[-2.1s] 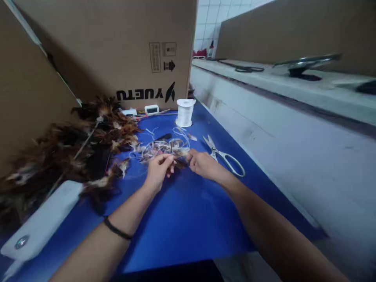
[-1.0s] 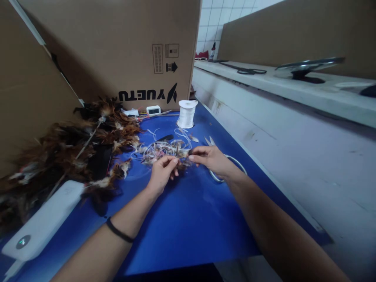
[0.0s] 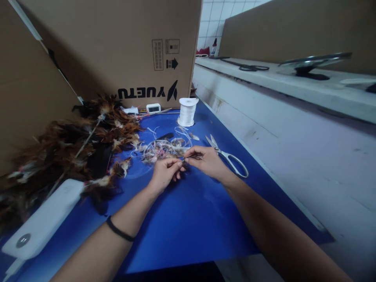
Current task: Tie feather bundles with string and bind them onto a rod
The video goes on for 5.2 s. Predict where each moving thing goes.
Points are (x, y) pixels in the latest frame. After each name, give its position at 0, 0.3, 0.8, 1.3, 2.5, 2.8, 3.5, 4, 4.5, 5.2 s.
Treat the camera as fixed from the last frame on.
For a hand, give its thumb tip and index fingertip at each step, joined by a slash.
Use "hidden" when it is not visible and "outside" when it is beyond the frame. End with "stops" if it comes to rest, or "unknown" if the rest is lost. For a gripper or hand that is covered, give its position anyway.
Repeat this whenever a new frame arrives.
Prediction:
small brown feather bundle: (185, 161) (184, 155) (175, 147) (179, 150) (183, 157) (183, 156) (183, 154) (184, 153) (162, 140) (166, 141)
left hand: (183, 162)/(184, 165) (181, 160)/(181, 163) (176, 156)/(176, 161) (179, 158)/(178, 161) (182, 160)/(180, 162) (183, 161)/(180, 163) (181, 160)/(178, 161) (182, 160)/(181, 167) (164, 150)/(164, 152) (165, 150)/(166, 152)
right hand: (188, 160)/(186, 158) (187, 163)/(184, 156) (189, 152)/(190, 155) (187, 155)/(187, 153) (187, 158)/(186, 156) (186, 159)/(186, 158) (182, 157)/(186, 156) (183, 156)/(185, 154) (185, 173)/(183, 169) (188, 163)/(187, 167)

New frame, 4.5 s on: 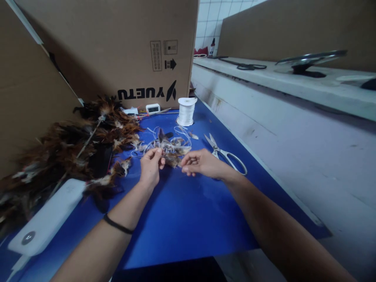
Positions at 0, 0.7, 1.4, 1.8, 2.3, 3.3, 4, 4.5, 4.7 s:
small brown feather bundle: (162, 139) (165, 141) (176, 147) (178, 147) (183, 149) (182, 152) (182, 157) (179, 150) (172, 146)
left hand: (163, 149)/(163, 152) (164, 149)/(165, 151) (174, 155)/(173, 158) (175, 155)/(175, 158) (180, 158)/(181, 163) (179, 159)/(178, 164) (181, 161)/(182, 163) (180, 159)/(179, 161) (174, 155)/(175, 157)
right hand: (184, 171)/(182, 168) (187, 162)/(186, 165) (192, 148)/(194, 150) (195, 145)/(197, 147) (189, 152)/(190, 149) (187, 158)/(183, 154) (187, 159)/(179, 157) (195, 147)/(190, 144) (190, 155)/(186, 153)

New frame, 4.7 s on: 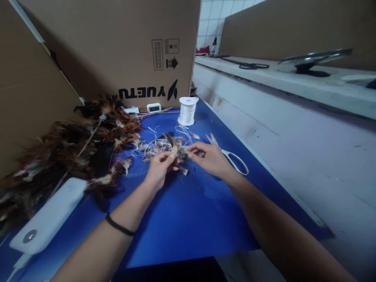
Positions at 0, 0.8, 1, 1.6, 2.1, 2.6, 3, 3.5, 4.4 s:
small brown feather bundle: (174, 146) (161, 141) (161, 141) (164, 142) (176, 147) (178, 149) (171, 145) (168, 144) (177, 148)
left hand: (176, 155)/(176, 157) (165, 149)/(166, 151) (166, 150)/(166, 152) (168, 151)/(169, 153) (177, 155)/(177, 157) (178, 157)/(178, 160) (172, 153)/(172, 156) (170, 152)/(170, 155) (178, 157)/(178, 161)
right hand: (191, 154)/(187, 153) (187, 158)/(186, 160) (192, 155)/(190, 155) (191, 155)/(186, 156) (188, 157)/(186, 157) (187, 159)/(182, 159) (189, 160)/(187, 157) (193, 155)/(191, 153) (189, 156)/(189, 153)

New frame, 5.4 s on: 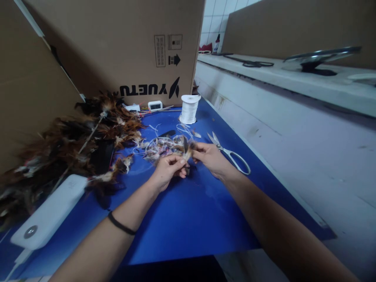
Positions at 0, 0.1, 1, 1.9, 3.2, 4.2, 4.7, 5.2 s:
small brown feather bundle: (187, 150) (184, 149) (183, 149) (182, 148) (163, 138) (179, 147) (180, 147) (168, 143)
left hand: (187, 161)/(186, 165) (185, 158)/(185, 164) (182, 155)/(181, 159) (182, 155)/(181, 162) (164, 146)/(165, 150) (180, 155)/(178, 160) (180, 155)/(180, 161) (172, 150)/(170, 153)
right hand: (187, 152)/(190, 154) (189, 150)/(193, 153) (188, 151)/(190, 156) (189, 147)/(190, 153) (178, 169)/(178, 169) (191, 155)/(192, 157) (185, 158)/(184, 157) (187, 159)/(185, 157)

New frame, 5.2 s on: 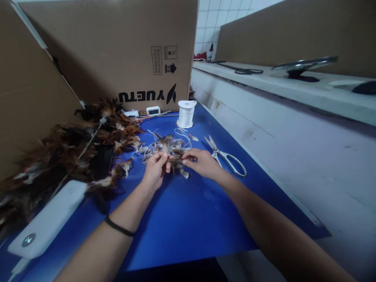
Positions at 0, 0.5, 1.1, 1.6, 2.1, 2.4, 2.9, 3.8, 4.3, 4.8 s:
small brown feather bundle: (166, 146) (175, 149) (178, 152) (180, 152) (184, 156) (183, 155) (163, 143) (160, 143) (162, 144) (164, 143)
left hand: (169, 153)/(168, 157) (175, 157)/(174, 161) (178, 159)/(176, 165) (180, 160)/(178, 166) (182, 162)/(179, 169) (182, 163)/(180, 170) (166, 151)/(165, 154) (164, 150)/(163, 153) (165, 151)/(164, 155) (165, 152)/(166, 156)
right hand: (184, 162)/(183, 160) (187, 158)/(186, 161) (183, 160)/(184, 164) (186, 159)/(189, 164) (187, 162)/(190, 166) (185, 161)/(186, 164) (185, 165)/(183, 167) (192, 159)/(185, 158) (203, 150)/(199, 148) (192, 150)/(189, 150)

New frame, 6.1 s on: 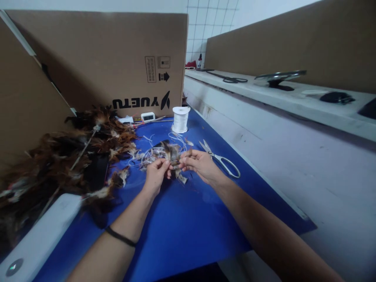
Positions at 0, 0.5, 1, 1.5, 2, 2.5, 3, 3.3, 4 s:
small brown feather bundle: (171, 154) (178, 157) (180, 162) (181, 164) (183, 162) (180, 160) (175, 155) stops
left hand: (171, 162)/(171, 165) (174, 165)/(175, 169) (175, 166)/(176, 168) (175, 167)/(178, 167) (175, 168)/(178, 168) (175, 165)/(176, 169) (170, 160)/(171, 164) (169, 160)/(171, 163) (172, 161)/(173, 166)
right hand: (182, 160)/(182, 158) (181, 164)/(183, 164) (182, 166)/(184, 167) (182, 167)/(182, 168) (181, 167)/(181, 168) (189, 160)/(190, 154) (195, 146)/(193, 146) (190, 143)/(190, 144) (191, 150)/(193, 147)

